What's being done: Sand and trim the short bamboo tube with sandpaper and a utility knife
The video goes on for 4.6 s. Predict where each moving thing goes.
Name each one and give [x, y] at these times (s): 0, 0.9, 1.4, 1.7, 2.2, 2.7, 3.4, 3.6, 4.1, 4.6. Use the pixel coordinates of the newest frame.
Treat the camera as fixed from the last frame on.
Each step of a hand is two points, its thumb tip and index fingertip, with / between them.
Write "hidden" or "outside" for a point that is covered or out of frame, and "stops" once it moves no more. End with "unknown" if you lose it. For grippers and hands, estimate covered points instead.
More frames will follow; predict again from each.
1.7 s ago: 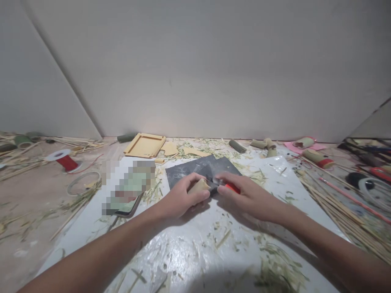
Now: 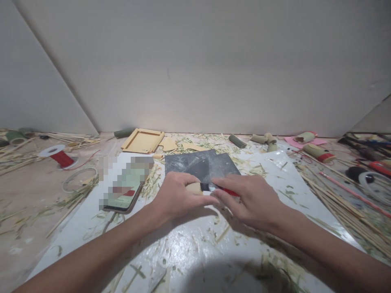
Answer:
red utility knife: [226, 191] [223, 196] [231, 185] [223, 197] [224, 196] [234, 176] [224, 193] [225, 192] [235, 178] [225, 192]
left hand: [217, 200]/[202, 194] [216, 203]/[199, 196] [213, 198]/[201, 190] [217, 209]/[204, 190] [219, 204]/[202, 193] [213, 185]/[207, 178] [217, 197]/[210, 186] [215, 194]/[208, 186] [213, 188]/[207, 184] [217, 195]/[210, 188]
right hand: [217, 192]/[218, 196] [214, 198]/[216, 201] [220, 184]/[219, 187] [214, 199]/[222, 207] [215, 199]/[226, 205] [224, 173]/[226, 177] [218, 195]/[206, 186] [217, 194]/[213, 191] [224, 176]/[225, 177] [216, 195]/[217, 194]

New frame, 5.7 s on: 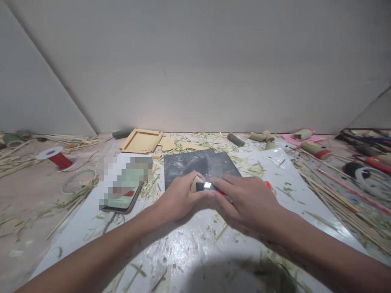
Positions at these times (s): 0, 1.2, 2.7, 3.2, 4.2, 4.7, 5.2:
red utility knife: [224, 189] [224, 197] [224, 198] [226, 192] [225, 200] [227, 195] [225, 200]
left hand: [215, 191]/[205, 189] [220, 201]/[208, 187] [222, 207]/[206, 190] [220, 198]/[206, 184] [223, 210]/[207, 191] [218, 195]/[203, 190] [224, 205]/[208, 188]
right hand: [213, 193]/[219, 194] [212, 194]/[220, 210] [210, 194]/[222, 212] [211, 187]/[225, 203] [210, 197]/[221, 216] [213, 185]/[230, 202] [211, 196]/[223, 215]

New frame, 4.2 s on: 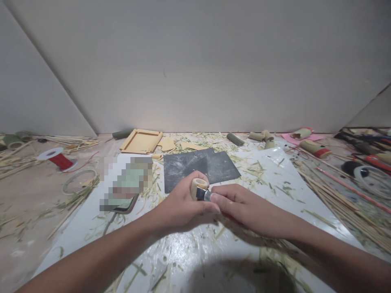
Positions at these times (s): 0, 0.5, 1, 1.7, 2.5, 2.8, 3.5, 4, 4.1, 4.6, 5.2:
short pale bamboo tube: [197, 188] [195, 185] [197, 187] [195, 185] [196, 187] [196, 194] [196, 195] [196, 195] [196, 194] [194, 188] [196, 180]
red utility knife: [224, 199] [226, 194] [224, 199] [229, 185] [229, 192] [224, 204] [224, 206] [225, 205] [225, 204] [231, 186] [230, 184]
left hand: [222, 209]/[207, 190] [218, 194]/[203, 190] [223, 204]/[207, 188] [216, 192]/[202, 187] [213, 194]/[210, 188] [219, 217]/[208, 201] [218, 223]/[206, 204] [223, 221]/[204, 198] [222, 219]/[204, 196] [216, 203]/[204, 190] [209, 186]/[206, 178]
right hand: [209, 196]/[220, 215] [212, 184]/[229, 202] [210, 196]/[222, 214] [216, 177]/[232, 196] [213, 192]/[220, 197] [212, 205]/[220, 210] [213, 209]/[221, 214] [213, 208]/[227, 212] [213, 207]/[227, 211] [217, 184]/[231, 196] [218, 183]/[227, 189]

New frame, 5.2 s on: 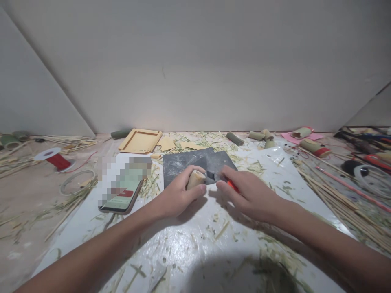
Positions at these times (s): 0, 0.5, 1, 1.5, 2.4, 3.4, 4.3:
short pale bamboo tube: [195, 180] [195, 191] [194, 194] [195, 194] [195, 191] [194, 191] [192, 186]
red utility knife: [230, 184] [223, 195] [221, 201] [220, 204] [220, 198] [221, 199] [236, 175]
left hand: [208, 186]/[206, 178] [217, 207]/[201, 192] [217, 220]/[194, 205] [212, 218]/[193, 206] [216, 211]/[190, 202] [219, 210]/[188, 202] [219, 196]/[192, 199]
right hand: [217, 184]/[227, 189] [213, 196]/[217, 199] [210, 202]/[220, 208] [210, 203]/[219, 211] [210, 200]/[220, 205] [215, 203]/[225, 206] [227, 174]/[237, 181]

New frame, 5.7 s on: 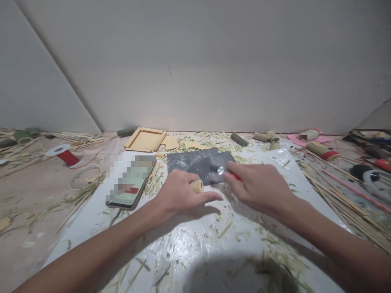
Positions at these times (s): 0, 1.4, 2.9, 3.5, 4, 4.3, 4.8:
short pale bamboo tube: [195, 186] [203, 185] [201, 186] [200, 190] [200, 192] [199, 190] [198, 187]
red utility knife: [236, 176] [228, 192] [234, 185] [228, 195] [227, 200] [227, 199] [227, 194]
left hand: [221, 196]/[193, 197] [223, 195]/[210, 192] [219, 193]/[216, 187] [223, 209]/[208, 198] [226, 212]/[201, 206] [227, 210]/[196, 203] [221, 202]/[192, 198]
right hand: [226, 177]/[235, 184] [220, 194]/[232, 199] [225, 187]/[232, 192] [219, 197]/[231, 202] [219, 204]/[228, 206] [219, 203]/[232, 206] [222, 192]/[232, 196]

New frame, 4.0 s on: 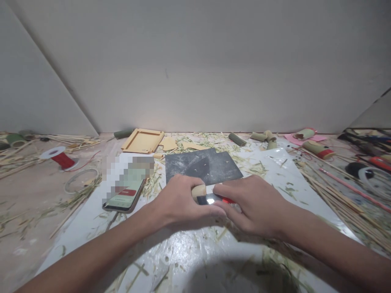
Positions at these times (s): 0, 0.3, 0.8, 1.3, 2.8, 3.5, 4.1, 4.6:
short pale bamboo tube: [198, 192] [197, 190] [197, 187] [196, 188] [197, 185] [200, 178] [199, 191] [199, 193]
red utility knife: [225, 200] [225, 198] [226, 194] [225, 195] [227, 193] [239, 174] [227, 199] [227, 200]
left hand: [225, 212]/[200, 206] [225, 210]/[195, 203] [220, 202]/[190, 199] [223, 208]/[193, 200] [225, 207]/[189, 194] [215, 183]/[210, 177] [225, 217]/[201, 203] [228, 218]/[197, 206]
right hand: [217, 204]/[227, 206] [218, 203]/[230, 205] [220, 192]/[231, 196] [215, 199]/[228, 202] [217, 198]/[229, 201] [227, 172]/[231, 181] [218, 204]/[224, 204] [218, 205]/[223, 206]

